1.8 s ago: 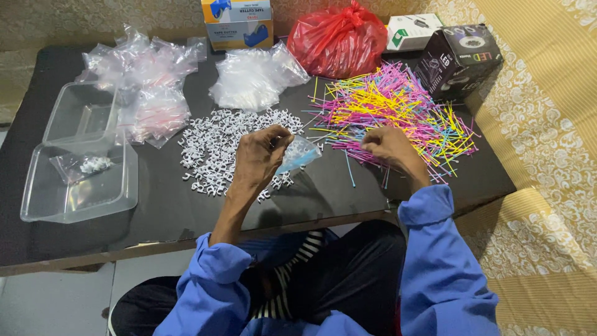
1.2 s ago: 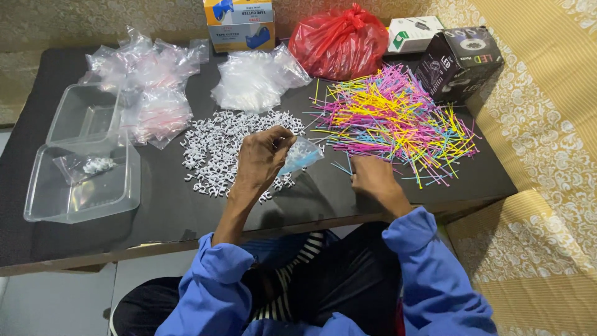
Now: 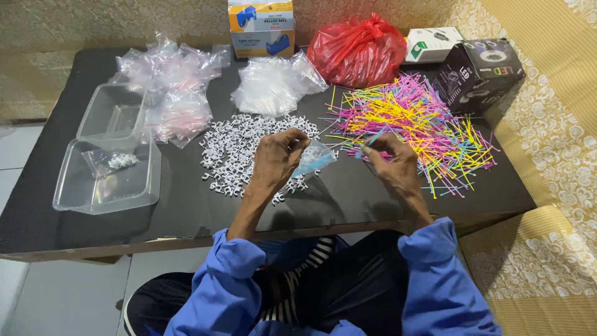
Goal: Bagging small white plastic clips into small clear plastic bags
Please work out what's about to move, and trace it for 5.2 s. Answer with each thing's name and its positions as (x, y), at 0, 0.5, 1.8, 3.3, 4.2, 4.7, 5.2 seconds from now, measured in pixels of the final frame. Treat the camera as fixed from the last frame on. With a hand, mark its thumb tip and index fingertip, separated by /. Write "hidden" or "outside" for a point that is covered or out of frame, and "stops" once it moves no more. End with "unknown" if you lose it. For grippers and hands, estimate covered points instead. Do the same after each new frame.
right hand: (364, 151)/(363, 141) (319, 155)/(315, 146) (384, 151)/(382, 148) (372, 154)/(367, 151) (378, 146)/(369, 140) (377, 157)/(372, 152) (382, 145)/(377, 136)

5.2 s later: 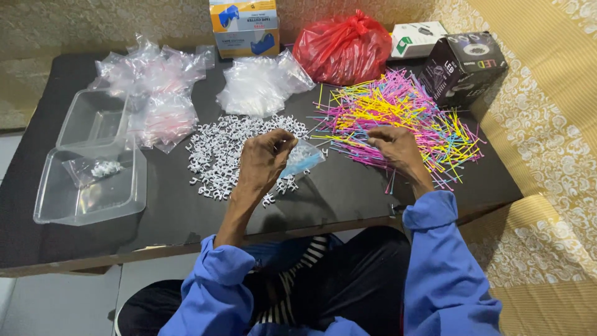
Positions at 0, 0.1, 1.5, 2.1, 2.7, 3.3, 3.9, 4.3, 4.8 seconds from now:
small clear bag with white clips and blue sticks: (303, 159) (303, 158) (301, 159) (295, 157) (295, 157) (294, 157) (294, 154) (290, 154) (292, 158)
small bunch of blue plastic sticks: hidden hidden (348, 160) (337, 145) (341, 150) (335, 143) (321, 138) (312, 140) hidden
left hand: (295, 144)/(296, 144) (296, 143)/(297, 144) (293, 142)/(294, 145) (287, 141)/(288, 142) (287, 140)/(288, 142) (286, 142)/(288, 144) (289, 136)/(290, 136) (284, 138)/(286, 137) (287, 140)/(292, 139)
right hand: (370, 142)/(365, 133) (370, 141)/(365, 134) (355, 147)/(353, 146) (349, 152)/(345, 145) (348, 147)/(345, 144) (343, 151)/(344, 144) (336, 143)/(326, 134) (332, 140)/(326, 139) (303, 145)/(298, 139)

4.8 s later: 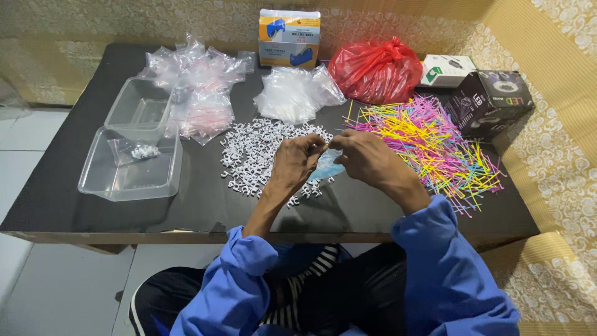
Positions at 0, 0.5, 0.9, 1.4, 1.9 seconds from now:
small clear bag with white clips and blue sticks: (326, 165) (321, 167) (316, 166) (304, 177) (311, 152)
left hand: (324, 148)/(328, 147) (321, 149)/(324, 148) (315, 149)/(316, 148) (318, 153)/(318, 152) (291, 143)/(289, 139)
right hand: (336, 155)/(333, 148) (327, 156)/(327, 145) (326, 181)/(322, 169) (306, 189)/(305, 184) (311, 165)/(312, 157)

